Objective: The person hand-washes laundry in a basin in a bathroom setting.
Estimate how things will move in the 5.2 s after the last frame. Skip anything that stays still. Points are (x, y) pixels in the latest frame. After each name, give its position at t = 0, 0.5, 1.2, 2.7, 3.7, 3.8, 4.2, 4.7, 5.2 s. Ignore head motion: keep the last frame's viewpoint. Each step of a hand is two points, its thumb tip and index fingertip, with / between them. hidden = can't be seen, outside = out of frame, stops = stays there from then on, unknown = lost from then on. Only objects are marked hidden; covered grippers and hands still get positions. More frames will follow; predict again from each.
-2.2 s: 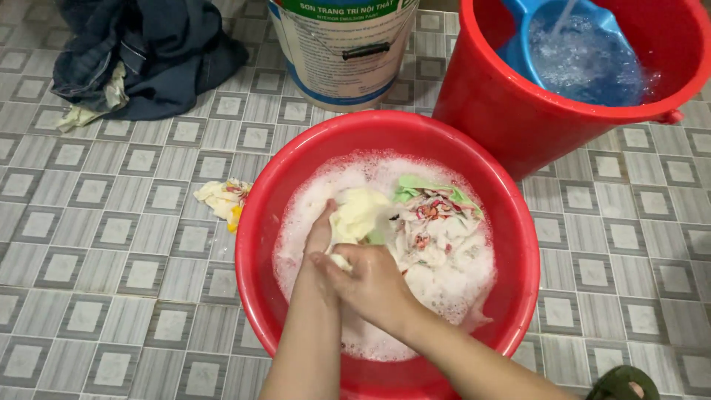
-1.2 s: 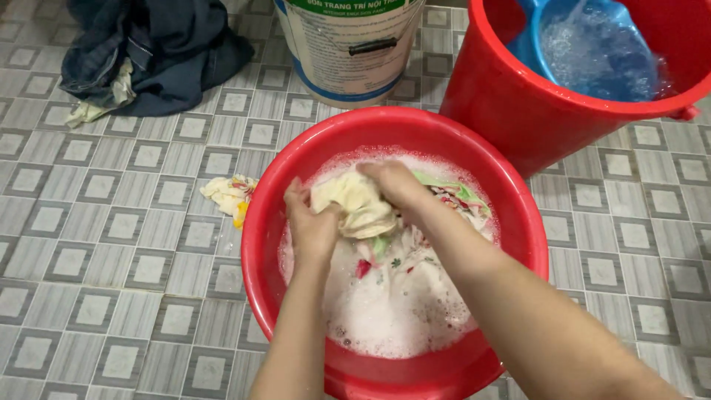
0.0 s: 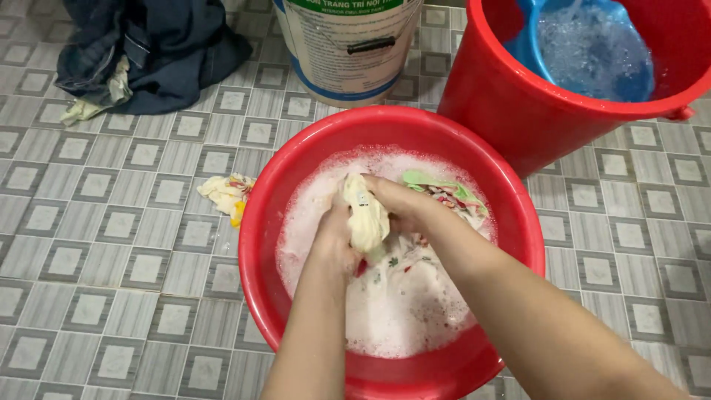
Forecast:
pale yellow cloth: (364, 214) (336, 211) (363, 227) (322, 183) (211, 216) stops
white cloth with red and green print: (387, 266) (387, 266) (387, 266) (387, 266) (350, 281) (348, 278) (324, 252) (359, 253) (364, 283)
cream cloth with peach trim and brown dots: hidden hidden hidden hidden hidden hidden (348, 223) (386, 195) (393, 204)
left hand: (341, 187)/(368, 193) (332, 194)/(364, 199) (344, 201)/(369, 201) (292, 167)/(314, 162) (347, 235)/(331, 240) (344, 216)/(346, 228) (336, 155)/(344, 167) (347, 260)/(336, 237) (354, 277)/(351, 265)
right hand: (351, 173)/(339, 193) (302, 266)/(318, 272) (361, 172)/(366, 192) (370, 175)/(355, 188) (351, 254)/(356, 241) (352, 246)/(344, 229) (368, 210)/(356, 199) (403, 221)/(397, 205) (354, 299)/(363, 285)

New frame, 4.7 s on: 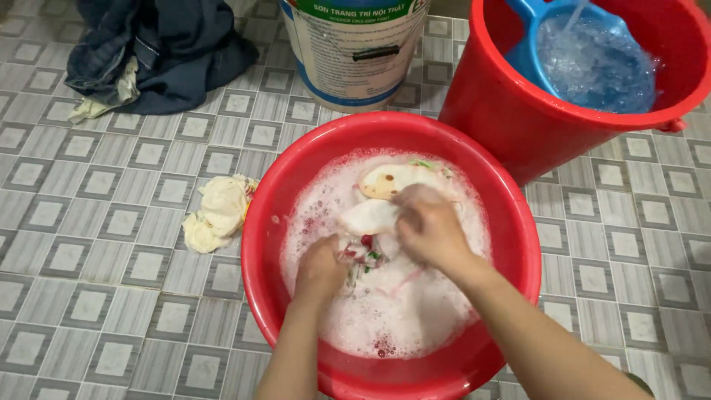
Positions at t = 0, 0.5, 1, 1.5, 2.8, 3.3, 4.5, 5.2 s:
white cloth with red and green print: (360, 253) (364, 283) (341, 284) (320, 170) (316, 223) (329, 269) (347, 180) (350, 175)
left hand: (347, 261)/(337, 238) (354, 277)/(352, 266) (331, 299)/(328, 310) (311, 173)/(341, 175) (318, 242)/(310, 222) (325, 241)/(326, 250) (331, 162)/(346, 157) (300, 167)/(337, 168)
right hand: (403, 223)/(399, 207) (354, 299)/(363, 286) (342, 309)/(346, 302) (313, 175)/(311, 202) (346, 275)/(335, 257) (349, 259)/(332, 238) (346, 163)/(343, 171) (372, 139)/(367, 138)

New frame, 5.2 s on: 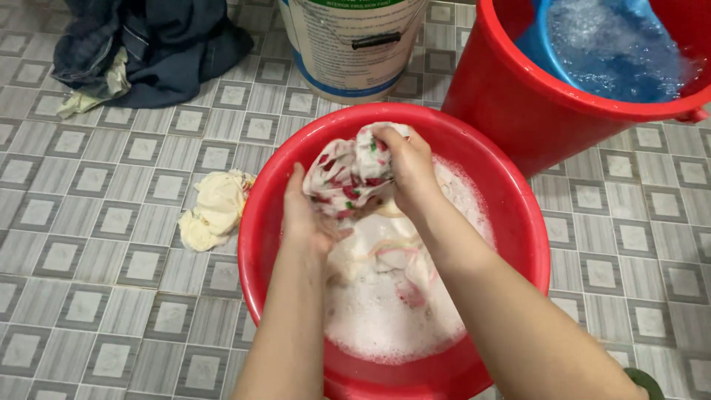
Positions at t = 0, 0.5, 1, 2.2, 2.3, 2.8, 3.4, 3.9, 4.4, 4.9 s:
white cloth with red and green print: (351, 172) (357, 204) (373, 207) (351, 314) (350, 312) (346, 262) (354, 273) (357, 314) (356, 233) (334, 199)
left hand: (299, 163)/(338, 164) (353, 187)/(373, 181) (367, 172)/(388, 176) (335, 214)/(327, 214) (338, 229)/(330, 229) (320, 221)/(327, 225) (330, 236)/(316, 245) (344, 247)/(324, 245) (320, 183)/(355, 190) (311, 197)/(338, 188)
right hand: (374, 134)/(368, 133) (341, 153)/(344, 170) (380, 140)/(377, 155) (374, 333)/(362, 307) (376, 327)/(360, 307) (340, 242)/(352, 240) (346, 234)/(370, 245) (367, 301)/(352, 277) (345, 179)/(341, 196) (324, 204)/(340, 206)

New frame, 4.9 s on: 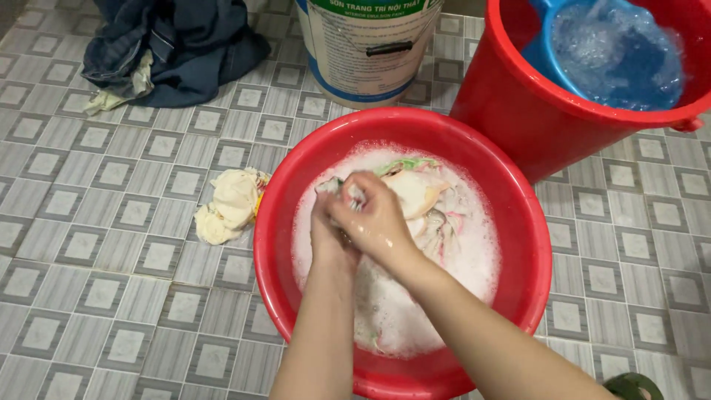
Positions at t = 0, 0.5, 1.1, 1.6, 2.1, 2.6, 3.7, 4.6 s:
white cloth with red and green print: (342, 198) (333, 199) (342, 152) (295, 165) (220, 186) stops
cream cloth with peach trim and brown dots: (414, 197) (414, 197) (414, 197) (414, 197) (409, 217) (398, 281) (360, 274) (361, 210)
left hand: (319, 197)/(345, 189) (307, 173)/(326, 166) (372, 170)/(360, 189) (274, 151)/(307, 155) (240, 145)/(219, 151) (340, 272)/(339, 252) (344, 259)/(335, 258) (336, 183)/(336, 208)
right hand: (332, 201)/(348, 204) (331, 207)/(332, 213) (378, 130)/(354, 159) (316, 175)/(311, 166) (373, 275)/(369, 243) (392, 236)/(394, 217) (367, 280)/(356, 269) (361, 187)/(363, 194)

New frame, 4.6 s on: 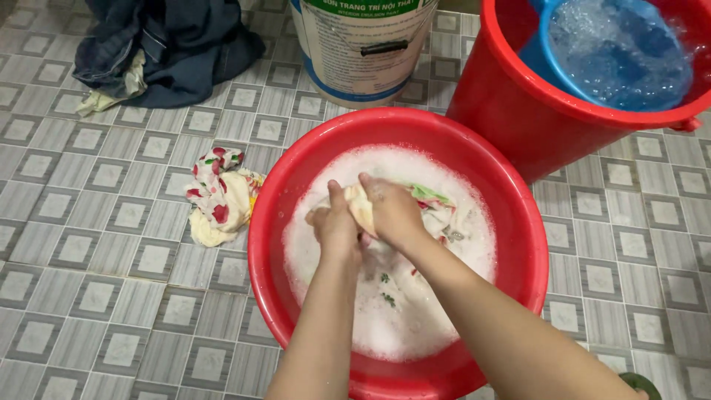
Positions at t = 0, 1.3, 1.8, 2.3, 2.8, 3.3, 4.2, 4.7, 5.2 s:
cream cloth with peach trim and brown dots: (359, 207) (346, 239) (351, 230) (364, 238) (331, 223) (332, 212) (340, 214) (378, 251) (369, 234)
left hand: (333, 179)/(334, 204) (319, 256)/(315, 243) (304, 213)/(324, 201) (326, 216)/(340, 219) (296, 220)/(330, 207) (302, 202)/(329, 196) (336, 209)/(364, 208) (366, 203)/(396, 215) (360, 215)/(371, 220)
right hand: (360, 183)/(361, 190) (369, 233)/(376, 229) (369, 200)/(354, 208) (380, 201)/(361, 209) (336, 242)/(339, 258) (339, 229)/(342, 248) (347, 209)/(350, 228) (359, 197)/(371, 220) (384, 181)/(365, 200)

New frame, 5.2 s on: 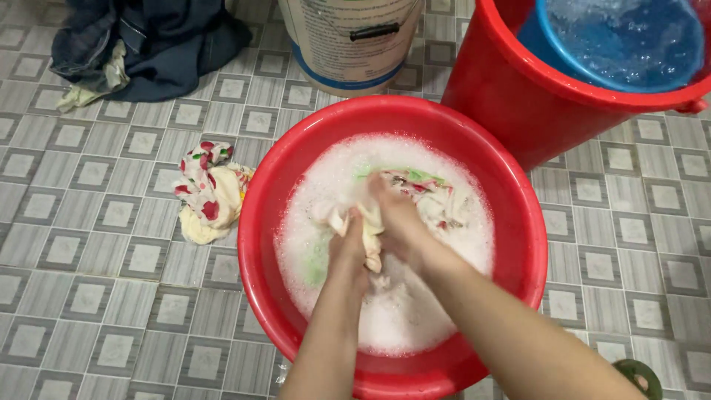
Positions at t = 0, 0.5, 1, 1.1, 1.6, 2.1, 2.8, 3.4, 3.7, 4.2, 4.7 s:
cream cloth with peach trim and brown dots: (362, 231) (321, 226) (382, 204) (376, 207) (330, 240) (350, 269) (334, 220) (315, 208) (347, 235) (361, 236) (354, 247)
left hand: (353, 210)/(365, 215) (301, 200)/(326, 206) (392, 192)/(395, 202) (378, 204)/(384, 210) (341, 218)/(336, 227) (327, 279)/(332, 277) (336, 188)/(345, 185) (301, 189)/(321, 197) (328, 187)/(352, 188) (340, 203)/(367, 214) (340, 201)/(360, 211)
right hand: (377, 175)/(358, 195) (327, 208)/(321, 219) (392, 149)/(368, 167) (389, 148)/(374, 163) (358, 232)/(344, 206) (377, 302)/(377, 297) (338, 200)/(338, 217) (306, 213)/(318, 234) (329, 176)/(346, 201) (346, 183)/(364, 208) (345, 202)/(353, 241)

